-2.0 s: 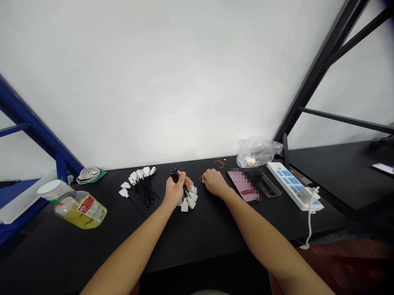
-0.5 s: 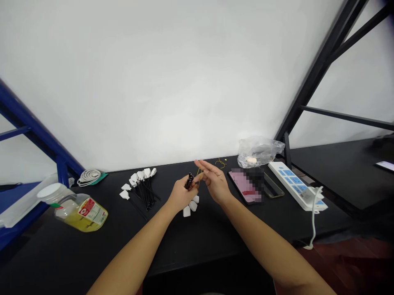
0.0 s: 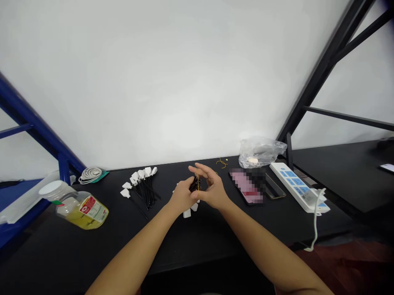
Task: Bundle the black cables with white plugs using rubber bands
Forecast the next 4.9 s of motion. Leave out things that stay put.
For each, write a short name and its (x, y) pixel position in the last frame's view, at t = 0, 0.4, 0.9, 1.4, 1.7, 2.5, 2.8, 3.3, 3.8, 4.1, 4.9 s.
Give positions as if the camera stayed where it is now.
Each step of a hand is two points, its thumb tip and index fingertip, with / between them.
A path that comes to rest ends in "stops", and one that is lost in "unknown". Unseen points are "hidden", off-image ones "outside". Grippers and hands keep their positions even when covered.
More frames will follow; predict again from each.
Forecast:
bundle of black cables with white plugs: (191, 195) (193, 194) (193, 195) (186, 191) (183, 187) (191, 192) (191, 192) (193, 193) (188, 190) (186, 188) (191, 190)
yellow rubber band: (198, 184) (199, 181) (197, 183) (190, 179) (187, 180) (198, 174) (201, 175) (202, 177) (191, 179) (193, 181) (198, 172)
left hand: (199, 192)/(199, 188) (198, 193)/(198, 189) (198, 193)/(200, 189) (192, 180)/(190, 176) (187, 177)/(185, 176) (198, 183)/(193, 188) (198, 182)/(194, 187) (202, 187)/(199, 191) (194, 179)/(191, 176) (190, 174)/(187, 182) (197, 182)/(194, 188)
right hand: (190, 196)/(194, 165) (188, 196)/(190, 170) (187, 196)/(191, 167) (192, 184)/(191, 174) (191, 190)/(191, 192) (198, 175)/(195, 167) (202, 172)/(202, 165) (195, 185)/(196, 174) (192, 183)/(194, 172) (200, 176)/(199, 175) (203, 172)/(204, 162)

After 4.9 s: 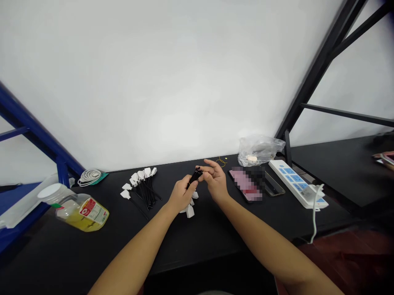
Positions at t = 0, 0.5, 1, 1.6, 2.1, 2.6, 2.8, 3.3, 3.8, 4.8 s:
bundle of black cables with white plugs: (191, 189) (185, 192) (194, 187) (200, 191) (193, 192) (190, 196) (188, 200) (191, 193) (188, 195) (193, 182)
yellow rubber band: (198, 171) (195, 179) (195, 178) (198, 176) (198, 173) hidden hidden hidden hidden hidden
left hand: (197, 182)/(195, 187) (198, 184)/(197, 181) (190, 174)/(190, 180) (198, 183)/(199, 183) (196, 181)/(197, 186) (201, 184)/(200, 187) (205, 189)/(204, 190) (196, 183)/(199, 183) (196, 186)/(195, 189) (199, 188)/(197, 176)
right hand: (203, 172)/(204, 161) (194, 183)/(194, 164) (203, 172)/(199, 165) (198, 173)/(195, 169) (203, 171)/(206, 154) (202, 171)/(207, 155) (197, 178)/(199, 166) (203, 169)/(200, 171) (200, 177)/(196, 175) (197, 175)/(196, 172)

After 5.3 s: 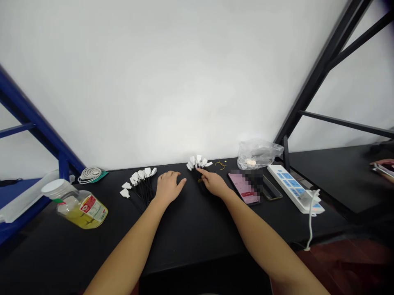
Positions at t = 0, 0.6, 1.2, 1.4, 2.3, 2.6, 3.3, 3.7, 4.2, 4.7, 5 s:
bundle of black cables with white plugs: (142, 186) (142, 186) hidden hidden hidden hidden (203, 180) (203, 179) (200, 181) stops
black cable with white plug: hidden hidden (176, 178) (187, 184) (201, 183) (201, 182) hidden hidden hidden hidden hidden
black cable with white plug: hidden hidden hidden hidden (165, 182) (170, 171) (190, 179) (199, 175) hidden hidden hidden
black cable with white plug: hidden hidden hidden hidden hidden hidden hidden hidden (186, 190) (182, 175) (176, 174)
left hand: (183, 177)/(179, 174) (165, 185)/(162, 189) (175, 170)/(174, 171) (188, 178)/(190, 179) (167, 182)/(169, 184) (176, 170)/(178, 171) (191, 182)/(192, 181) (193, 187)/(194, 188) (181, 187)/(190, 185) (181, 175)/(183, 174) (179, 173)/(180, 172)
right hand: (204, 178)/(197, 169) (212, 177)/(210, 172) (197, 178)/(197, 173) (190, 190)/(191, 188) (196, 179)/(197, 187) (196, 181)/(192, 181) (197, 178)/(196, 181) (199, 176)/(198, 179) (196, 179)/(197, 182) (197, 178)/(197, 183) (200, 172)/(196, 179)

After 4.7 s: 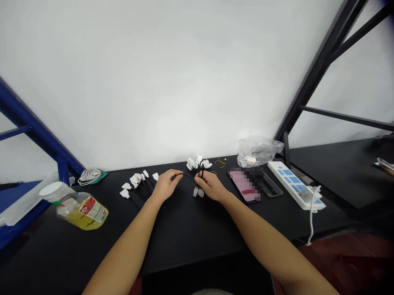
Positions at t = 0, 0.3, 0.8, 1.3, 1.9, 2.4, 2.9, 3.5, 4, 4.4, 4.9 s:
black cable with white plug: (182, 175) (176, 173) (198, 184) hidden hidden hidden hidden hidden hidden hidden hidden
black cable with white plug: hidden hidden hidden (154, 191) (172, 169) (191, 185) hidden hidden hidden hidden hidden
black cable with white plug: (156, 178) (156, 178) (156, 178) (156, 178) (156, 178) (156, 178) (173, 186) (189, 181) hidden hidden hidden
black cable with white plug: hidden hidden hidden hidden hidden hidden hidden hidden hidden (147, 187) (160, 183)
left hand: (181, 174)/(183, 173) (178, 172)/(179, 171) (198, 189)/(199, 191) (152, 190)/(160, 187) (174, 170)/(175, 167) (192, 180)/(192, 183) (169, 186)/(174, 185) (191, 181)/(190, 181) (188, 181)/(193, 179) (154, 184)/(152, 186) (167, 184)/(169, 185)
right hand: (197, 177)/(197, 182) (200, 171)/(196, 178) (200, 174)/(198, 180) (197, 177)/(197, 182) (195, 179)/(195, 182) (193, 184)/(196, 187) (196, 179)/(199, 184) (192, 185)/(198, 188) stops

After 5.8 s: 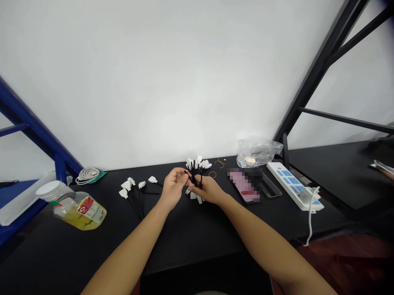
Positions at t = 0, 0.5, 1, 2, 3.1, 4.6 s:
black cable with white plug: (158, 184) (165, 187) (165, 167) hidden hidden hidden
black cable with white plug: (148, 192) (148, 192) (148, 192) (148, 192) (191, 187) hidden
left hand: (188, 174)/(186, 174) (155, 184)/(162, 180) (170, 173)/(167, 174) (147, 185)/(142, 188) (192, 188)/(193, 191) (149, 182)/(140, 188)

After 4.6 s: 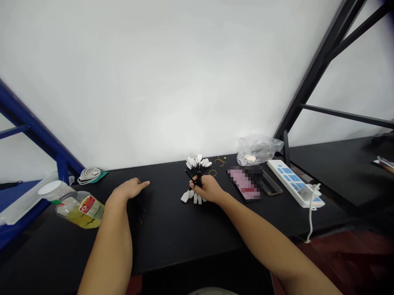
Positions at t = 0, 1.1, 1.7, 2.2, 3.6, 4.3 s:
black cable with white plug: hidden (131, 188) (163, 166) (186, 181) hidden hidden
black cable with white plug: hidden (176, 180) (176, 180) (176, 180) (189, 182) hidden
black cable with white plug: hidden (170, 183) (170, 183) (170, 183) (170, 183) (175, 170)
left hand: (149, 181)/(140, 187) (159, 183)/(160, 180) (166, 168)/(165, 169) (188, 176)/(185, 175) (191, 182)/(190, 181) (177, 171)/(176, 174)

